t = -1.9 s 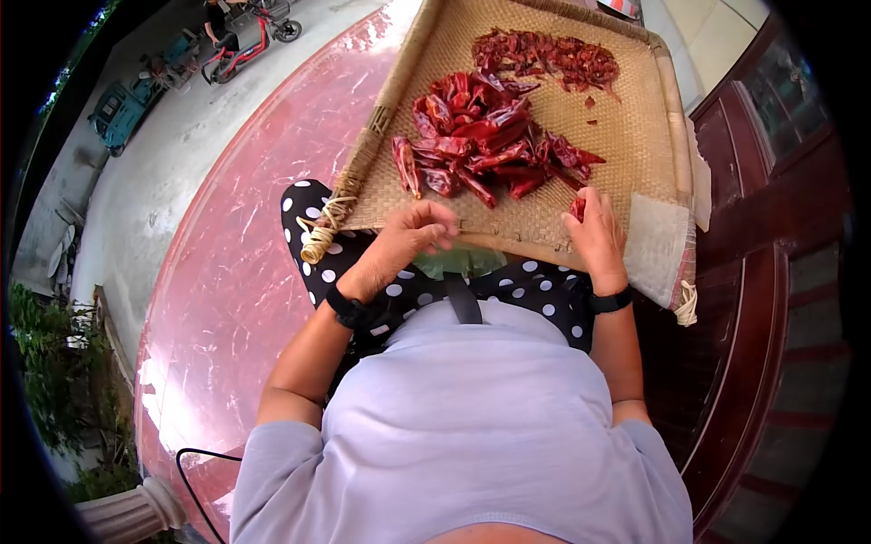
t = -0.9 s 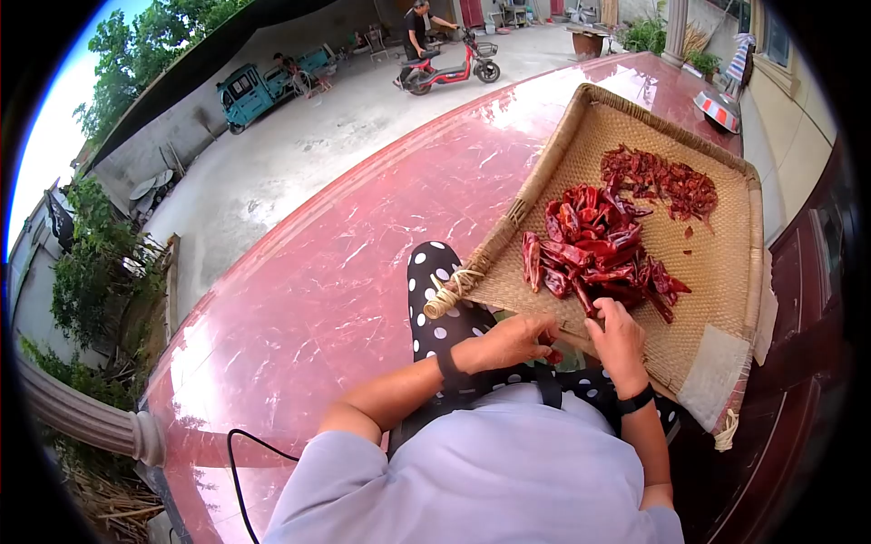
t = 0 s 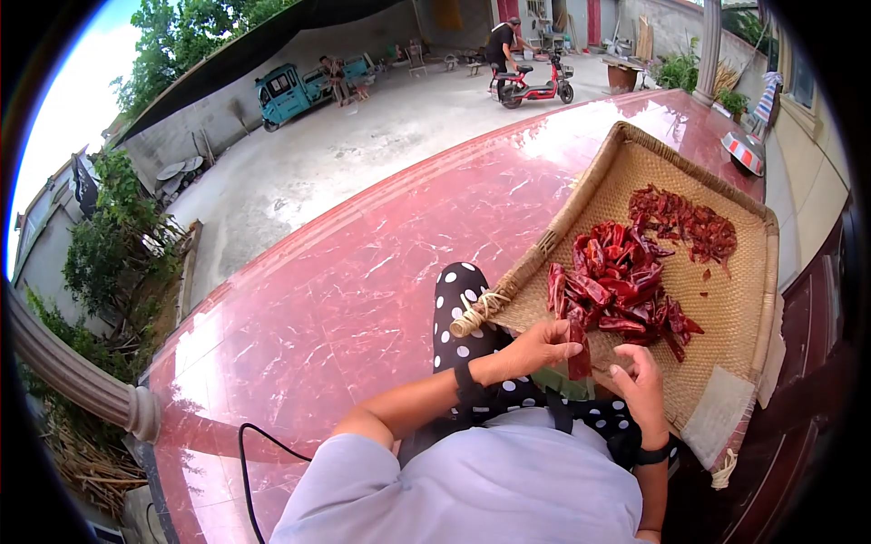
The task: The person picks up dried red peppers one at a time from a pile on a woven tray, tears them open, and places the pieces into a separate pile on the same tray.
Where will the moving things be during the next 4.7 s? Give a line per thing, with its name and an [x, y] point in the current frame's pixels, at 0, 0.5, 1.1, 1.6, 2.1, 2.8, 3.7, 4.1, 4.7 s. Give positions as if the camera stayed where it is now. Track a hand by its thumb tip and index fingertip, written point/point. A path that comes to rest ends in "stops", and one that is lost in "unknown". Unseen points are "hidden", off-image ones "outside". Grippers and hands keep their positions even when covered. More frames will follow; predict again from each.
dried red pepper: [641, 337] [641, 337] [632, 337] [609, 364] hidden hidden hidden hidden hidden
wide dried red pepper: [579, 315] [579, 315] [579, 315] [579, 315] [596, 306] [625, 342] [578, 389] [579, 379] hidden
pale dried red pepper: [557, 288] [557, 288] [557, 288] [557, 288] [557, 288] [557, 288] [559, 300] [561, 293] [594, 361]
left hand: [582, 350]/[575, 354] [554, 388]/[566, 378] [593, 347]/[591, 332] [582, 355]/[575, 357] [593, 323]/[608, 298] [625, 335]/[631, 319] [552, 288]/[568, 279] [556, 285]/[559, 283] [575, 342]/[575, 336]
right hand: [615, 369]/[618, 353] [636, 340]/[645, 318] [635, 342]/[639, 336] [607, 371]/[605, 372] [588, 382]/[594, 375] [616, 357]/[631, 330] [586, 388]/[589, 375] [588, 383]/[590, 370] [602, 370]/[607, 355]

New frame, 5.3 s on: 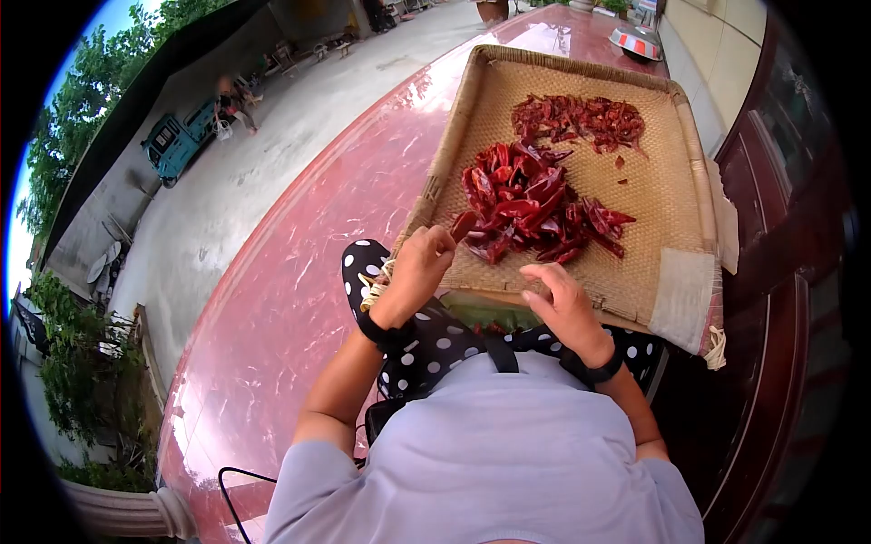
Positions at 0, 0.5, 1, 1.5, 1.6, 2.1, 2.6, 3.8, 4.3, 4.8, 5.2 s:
dried red pepper: [463, 226] [515, 293] hidden hidden hidden hidden hidden hidden hidden hidden hidden
dark dried red pepper: hidden [502, 246] [497, 246] [495, 247] [501, 260] [524, 301] hidden hidden hidden hidden hidden
dried red pepper: hidden hidden hidden hidden hidden [508, 250] [500, 253] [477, 246] [519, 299] hidden hidden
dark dried red pepper: hidden hidden hidden [485, 228] [485, 228] [485, 228] [485, 228] [485, 228] [485, 228] [479, 224] [476, 256]
left hand: [451, 255]/[449, 250] [487, 300]/[491, 297] [485, 258]/[492, 240] [469, 255]/[472, 249] [482, 270]/[489, 258] [496, 272]/[496, 261] [488, 282]/[496, 268] [458, 251]/[465, 241] [501, 314]/[512, 302] [472, 239]/[470, 216] [461, 270]/[456, 255]
right hand: [528, 296]/[527, 273] [530, 300]/[525, 286] [525, 309]/[522, 295] [531, 298]/[528, 284] [528, 293]/[528, 274] [528, 307]/[525, 288] [531, 303]/[528, 292] [528, 313]/[525, 304] [530, 305]/[525, 290] [526, 316]/[520, 300] [527, 302]/[525, 271]

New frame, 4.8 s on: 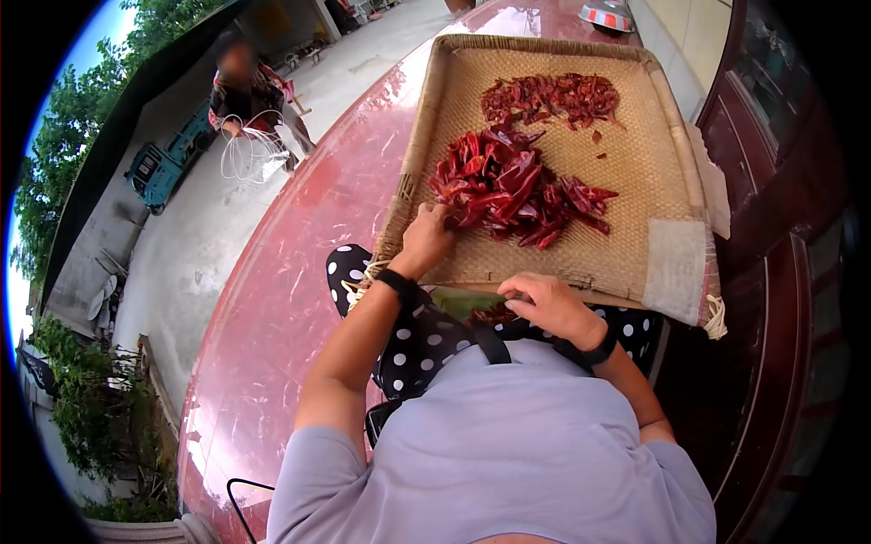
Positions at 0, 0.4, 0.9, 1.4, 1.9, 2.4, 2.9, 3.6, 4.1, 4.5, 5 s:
dark dried red pepper: [452, 218] [449, 251] [502, 289] hidden hidden hidden hidden hidden hidden hidden hidden
wide dried red pepper: hidden hidden [477, 236] [465, 243] [493, 271] [501, 294] hidden hidden hidden hidden hidden
dried red pepper: hidden hidden hidden hidden hidden [490, 246] [466, 228] [501, 285] hidden hidden hidden
long dried red pepper: hidden hidden hidden [503, 212] [503, 212] [503, 212] [503, 212] [503, 212] [503, 212] [501, 222] [492, 277]
left hand: [451, 233]/[447, 210] [442, 266]/[436, 251] [488, 277]/[480, 259] [454, 255]/[452, 240] [483, 293]/[483, 277] [472, 259]/[476, 239] [483, 262]/[484, 242] [469, 253]/[479, 234] [460, 239]/[463, 230] [464, 237]/[469, 232] [471, 242]/[473, 229]
right hand: [512, 305]/[504, 289] [511, 291]/[505, 260] [515, 292]/[511, 270] [515, 296]/[508, 277] [518, 288]/[516, 264] [516, 295]/[514, 286] [515, 294]/[513, 277] [512, 288]/[511, 273] [508, 259]/[498, 237] [502, 256]/[508, 241] [503, 299]/[496, 275]

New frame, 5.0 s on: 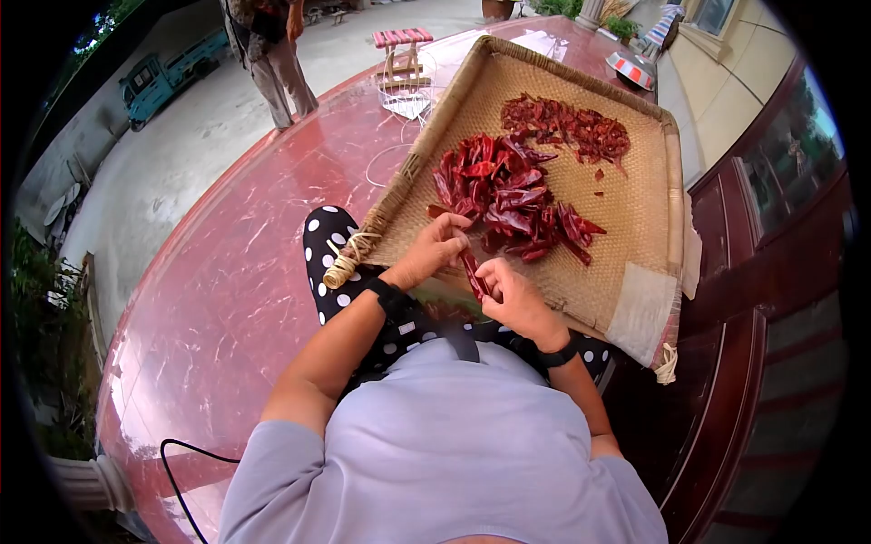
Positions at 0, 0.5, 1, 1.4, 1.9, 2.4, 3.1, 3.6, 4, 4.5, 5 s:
long dried red pepper: [474, 276] [462, 296] hidden hidden hidden hidden hidden hidden hidden hidden hidden
dried red pepper: [494, 241] [494, 241] [490, 235] [496, 254] [471, 292] hidden hidden hidden hidden hidden hidden
small dried red pepper: hidden hidden hidden hidden [544, 256] [542, 256] [479, 304] hidden hidden hidden hidden
left hand: [467, 237]/[471, 225] [463, 234]/[466, 226] [466, 235]/[468, 230] [469, 233]/[471, 230] [467, 225]/[475, 233] [468, 227]/[474, 234] [476, 244]/[477, 240] [469, 239]/[465, 224] [469, 234]/[473, 239] [477, 238]/[478, 239] [496, 249]/[494, 244]
right hand: [484, 300]/[483, 275] [486, 312]/[479, 297] [488, 248]/[490, 235] [498, 260]/[500, 252] [488, 306]/[482, 295] [535, 263]/[542, 250] [483, 307]/[488, 300] [497, 261]/[508, 246] [508, 263]/[512, 251] [521, 265]/[529, 251] [539, 264]/[551, 256]

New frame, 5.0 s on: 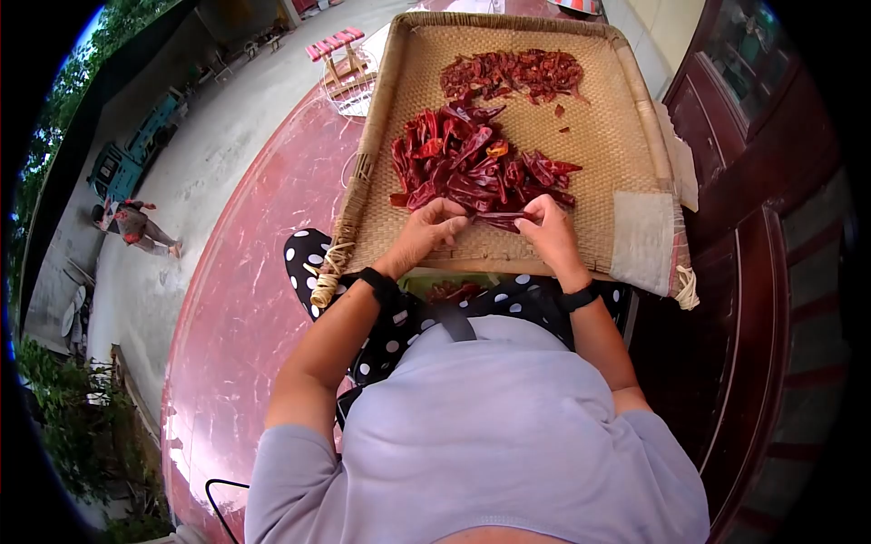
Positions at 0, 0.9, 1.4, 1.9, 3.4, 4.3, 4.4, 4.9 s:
thin dried red pepper: [501, 215] [465, 277] hidden hidden hidden hidden hidden hidden
dark dried red pepper: [559, 197] [559, 197] [552, 193] [476, 239] [444, 278] hidden hidden hidden
wrinkled dried red pepper: hidden hidden hidden [469, 203] [469, 203] [463, 254] [471, 244] [450, 290]
left hand: [464, 221]/[463, 216] [454, 222]/[462, 220] [453, 223]/[461, 219] [454, 221]/[459, 217] [443, 211]/[450, 210] [457, 231]/[463, 230] [461, 244]/[465, 238] [430, 201]/[430, 207]
right hand: [517, 222]/[528, 210] [474, 267]/[475, 252] [562, 203]/[563, 189] [480, 255]/[480, 240] [490, 200]/[491, 189] [482, 235]/[481, 231] [490, 223]/[487, 219] [465, 274]/[465, 269]

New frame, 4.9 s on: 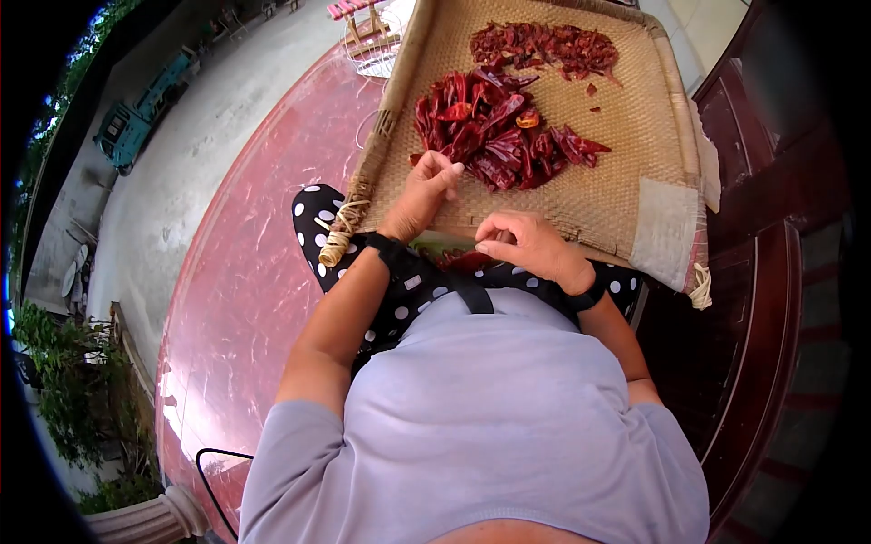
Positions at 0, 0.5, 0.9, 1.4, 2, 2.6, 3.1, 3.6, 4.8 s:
broad dark red dried pepper: [493, 171] [493, 171] [491, 183] [506, 203] [495, 214] [497, 228] [570, 326] [562, 329] [554, 321]
left hand: [455, 163]/[454, 169] [451, 159]/[451, 162] [456, 175]/[462, 182] [487, 322]/[504, 322] [503, 334]/[505, 325] [507, 356]/[505, 332] [520, 344]/[506, 321] [480, 346]/[468, 325] [492, 326]/[483, 305]
right hand: [486, 243]/[487, 237] [497, 221]/[495, 218] [499, 210]/[504, 169] [514, 200]/[513, 195] [499, 210]/[497, 204] [506, 217]/[501, 215] [522, 324]/[523, 329] [509, 337]/[513, 336] [495, 318]/[509, 325]

